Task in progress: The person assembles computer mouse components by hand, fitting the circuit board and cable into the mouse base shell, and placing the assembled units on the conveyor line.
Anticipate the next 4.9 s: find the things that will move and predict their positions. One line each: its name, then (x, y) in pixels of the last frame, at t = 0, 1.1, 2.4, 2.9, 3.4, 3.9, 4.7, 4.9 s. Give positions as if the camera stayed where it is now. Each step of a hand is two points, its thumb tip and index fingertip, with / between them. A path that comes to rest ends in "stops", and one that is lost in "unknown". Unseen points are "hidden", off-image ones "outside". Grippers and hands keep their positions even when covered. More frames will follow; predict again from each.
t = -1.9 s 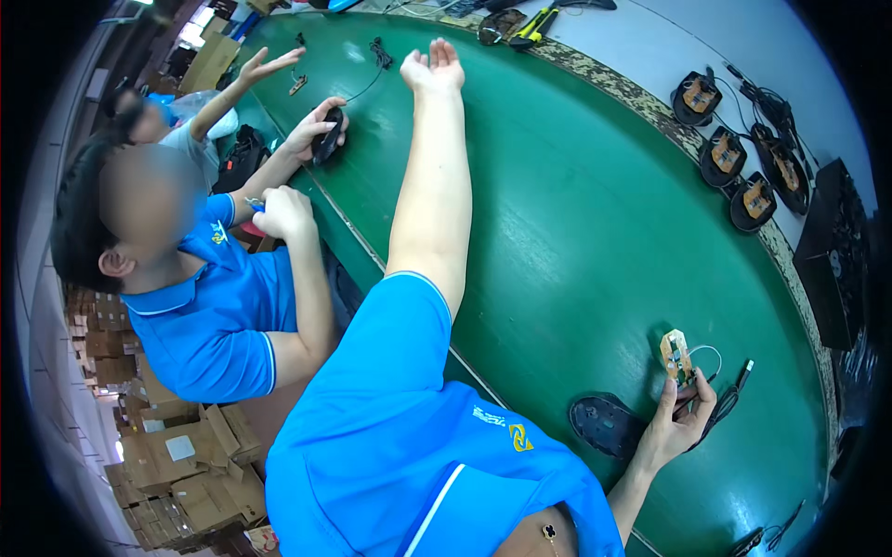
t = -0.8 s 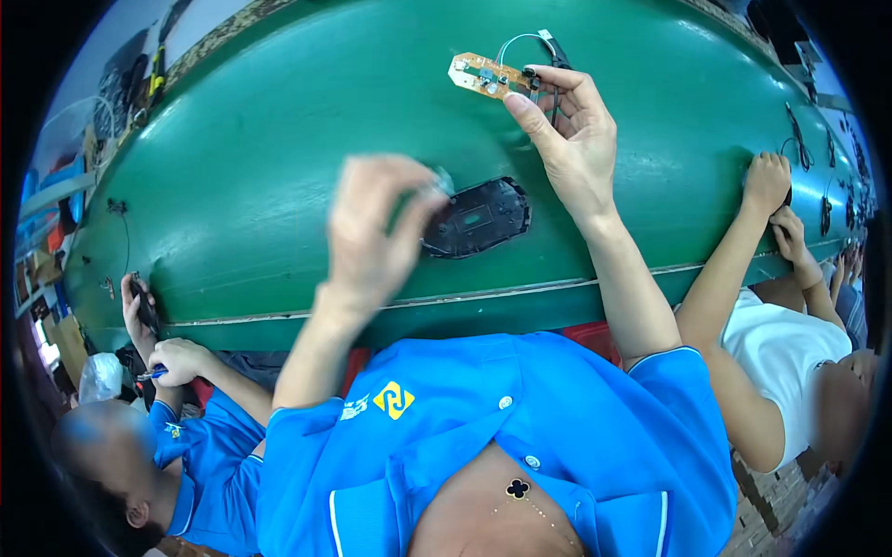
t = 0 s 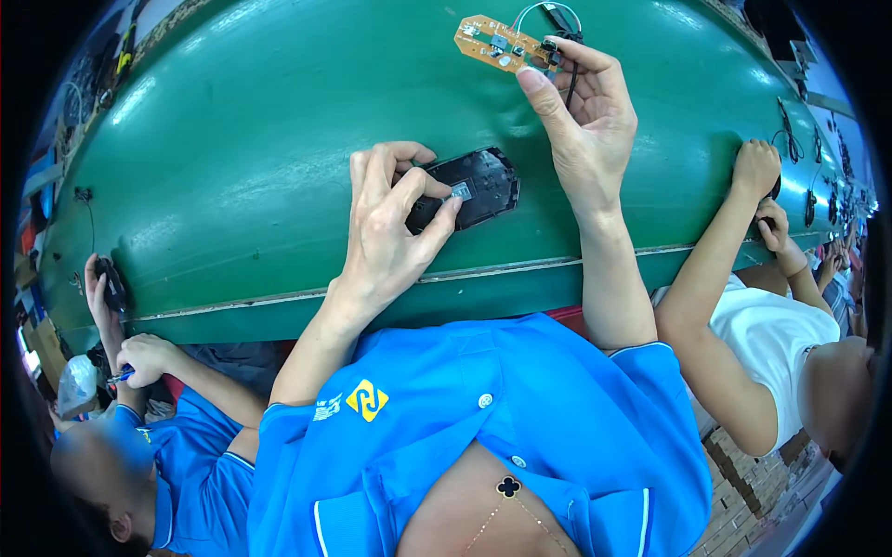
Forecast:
black mouse base shell: (466, 191) (428, 246) (523, 216) (528, 202) (520, 196) (513, 192) (497, 198) (489, 202)
orange circuit board with USB cable: (505, 47) (478, 184) (517, 219) (525, 203) (518, 196) (512, 192) (496, 198) (491, 203)
small clear plastic lens: (460, 191) (431, 243) hidden hidden hidden hidden hidden hidden
left hand: (447, 205)/(440, 199) (419, 247)/(404, 187) (516, 239)/(539, 182) (525, 225)/(552, 169) (514, 220)/(540, 166) (506, 219)/(529, 164) (496, 222)/(505, 174) (492, 226)/(504, 178)
right hand: (518, 84)/(546, 44) (495, 218)/(525, 157) (566, 233)/(566, 230) (577, 200)/(578, 198) (574, 182)/(576, 179) (566, 175)/(573, 177) (550, 198)/(558, 173) (532, 218)/(533, 168)

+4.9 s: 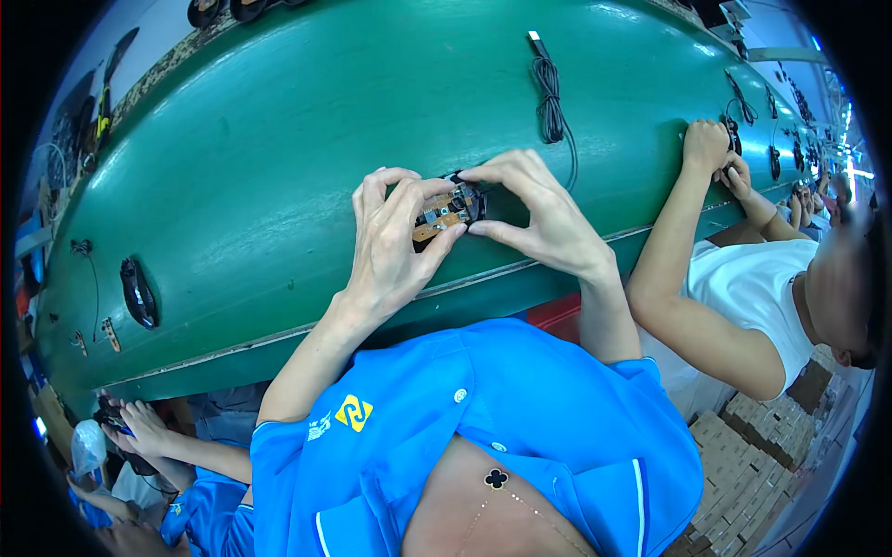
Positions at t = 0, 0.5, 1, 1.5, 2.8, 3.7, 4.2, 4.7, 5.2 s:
black mouse base shell: (443, 210) (443, 213) (432, 218) (458, 208) (448, 216) (419, 223) (406, 232) (390, 245) (377, 234)
orange circuit board with USB cable: (445, 210) (446, 210) (437, 219) (464, 212) (453, 217) (431, 220) (417, 227) (400, 243) (386, 234)
left hand: (451, 231)/(451, 189) (448, 232)/(456, 191) (433, 241)/(445, 197) (456, 231)/(472, 192) (449, 235)/(459, 198) (407, 238)/(403, 205) (390, 248)/(383, 202) (382, 279)/(366, 219) (368, 273)/(354, 210)
right hand: (480, 217)/(472, 176) (480, 226)/(469, 184) (484, 231)/(466, 192) (508, 225)/(490, 188) (475, 243)/(458, 183) (458, 230)/(430, 213) (439, 242)/(412, 229) (422, 250)/(400, 239) (411, 241)/(383, 230)

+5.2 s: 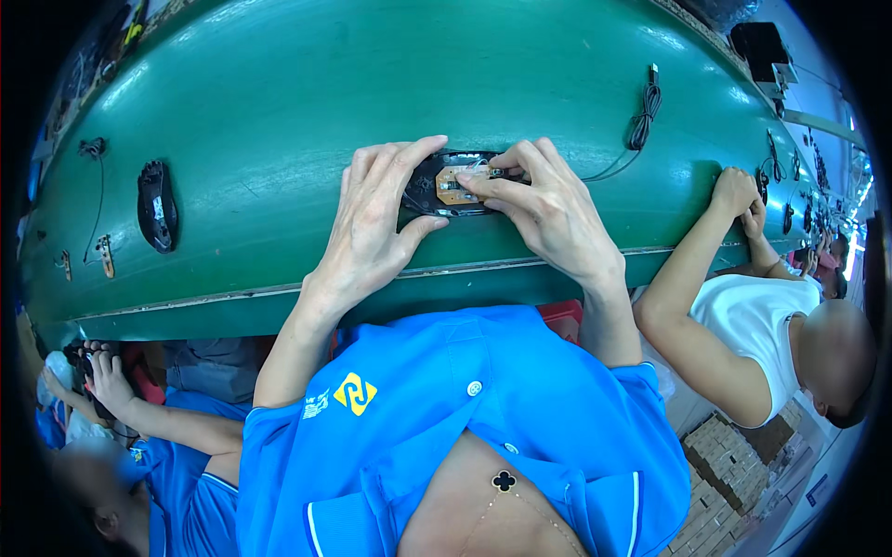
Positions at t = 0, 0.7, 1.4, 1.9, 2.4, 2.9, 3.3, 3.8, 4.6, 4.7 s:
black mouse base shell: (456, 182) (478, 174) (484, 167) (493, 174) (499, 172) (504, 170) (526, 171) (527, 171) (586, 135) (583, 133)
orange circuit board with USB cable: (467, 184) (485, 174) (488, 166) (502, 174) (509, 171) (514, 169) (539, 169) (539, 171) (600, 137) (598, 134)
left hand: (429, 225)/(442, 148) (485, 188)/(495, 152) (498, 167)/(520, 145) (511, 181)/(522, 139) (506, 175)/(523, 133) (513, 173)/(529, 126) (543, 177)/(556, 159) (547, 173)/(554, 169) (495, 115)/(499, 82) (439, 103)/(439, 66)
right hand: (492, 199)/(465, 179) (529, 185)/(537, 120) (557, 164)/(558, 153) (538, 188)/(532, 168) (552, 184)/(544, 166) (562, 183)/(557, 170) (587, 200)/(583, 171) (588, 206)/(582, 171) (643, 171)/(644, 131) (641, 169)/(642, 125)

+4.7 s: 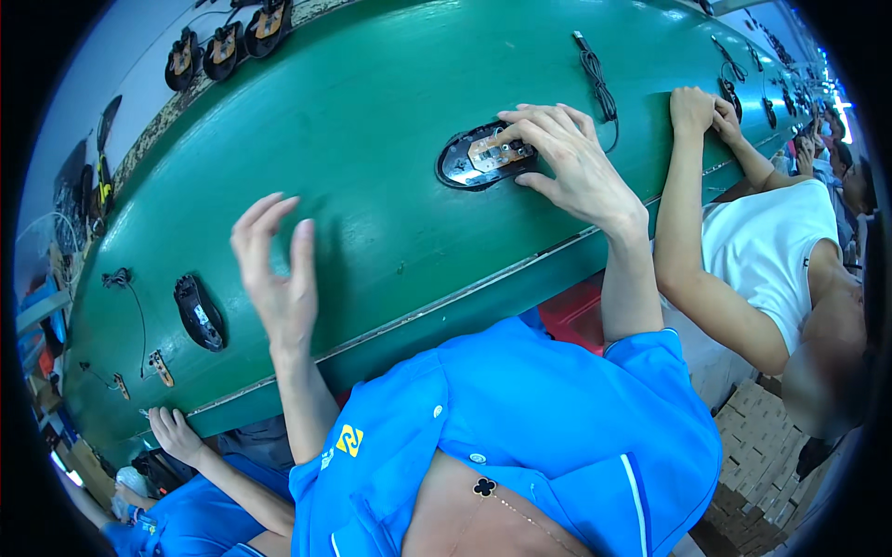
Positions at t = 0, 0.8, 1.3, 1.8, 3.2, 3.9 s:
black mouse base shell: (485, 156) (526, 150) stops
orange circuit board with USB cable: (499, 150) (537, 146) stops
black mouse base shell: (199, 312) (188, 372) (307, 319) (310, 356) (306, 346) (385, 242)
orange circuit board with USB cable: (162, 368) (162, 368) (162, 368) (162, 368) (301, 148) (414, 236)
left hand: (306, 231)/(292, 206) (217, 371)/(164, 374) (335, 343)/(259, 297) (223, 372)/(162, 362) (234, 324)/(220, 205) (405, 258)/(380, 227)
right hand: (526, 175)/(500, 138) (331, 386)/(295, 371) (318, 319)/(301, 313) (318, 362)/(310, 356) (332, 165)/(299, 167) (423, 228)/(419, 224)

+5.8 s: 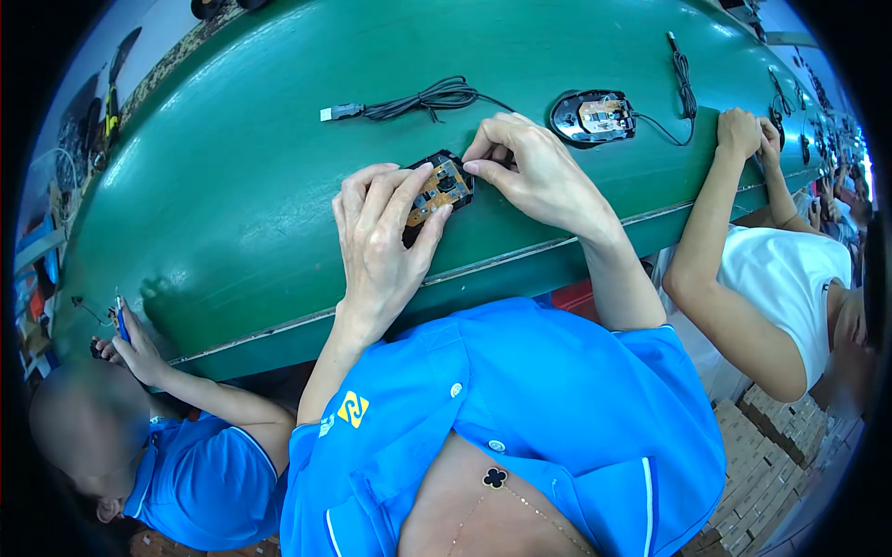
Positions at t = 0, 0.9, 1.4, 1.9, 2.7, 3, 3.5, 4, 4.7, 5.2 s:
black mouse base shell: hidden (423, 198) (425, 206) (414, 201) (426, 185) (512, 151) (442, 99) (435, 92) (442, 122) (521, 142)
orange circuit board with USB cable: (436, 191) (417, 206) (414, 219) (398, 216) (412, 188) (571, 133) (481, 60) (480, 37) (480, 74) (559, 109)
right hand: (476, 167)/(478, 166) (476, 167)/(473, 158) (466, 206)/(444, 170) (462, 207)/(445, 169) (467, 195)/(442, 171) (551, 150)/(530, 127) (490, 104)/(466, 87) (481, 109)/(449, 85) (499, 143)/(464, 103) (562, 163)/(540, 130)

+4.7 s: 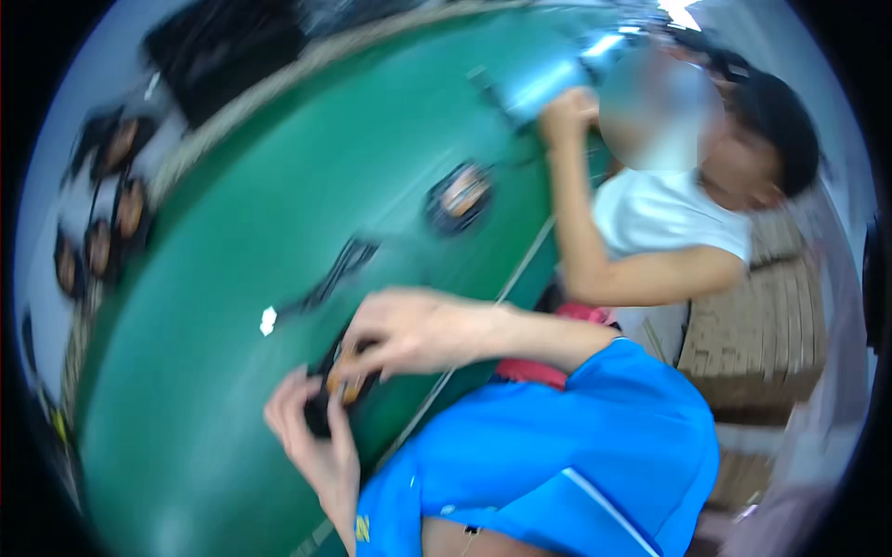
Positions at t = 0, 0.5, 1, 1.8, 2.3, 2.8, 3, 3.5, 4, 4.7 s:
black mouse base shell: (341, 383) (407, 342) (404, 344) (417, 307) (401, 323) (402, 349) (407, 352) (408, 338) (374, 354) (375, 361)
orange circuit board with USB cable: (348, 373) (415, 335) (411, 336) (422, 299) (407, 316) (410, 340) (413, 345) (412, 333) (381, 343) (383, 351)
left hand: (339, 403)/(325, 388) (400, 368)/(394, 363) (397, 365)/(392, 356) (415, 323)/(407, 316) (394, 344)/(391, 340) (399, 366)/(391, 356) (404, 370)/(395, 357) (404, 359)/(387, 333) (375, 370)/(349, 339) (364, 373)/(337, 348)
right hand: (392, 368)/(348, 368) (447, 334)/(416, 328) (435, 329)/(411, 324) (444, 290)/(430, 286) (430, 316)/(414, 311) (436, 332)/(415, 330) (439, 337)/(419, 336) (436, 326)/(417, 323) (402, 339)/(391, 338) (395, 351)/(387, 352)

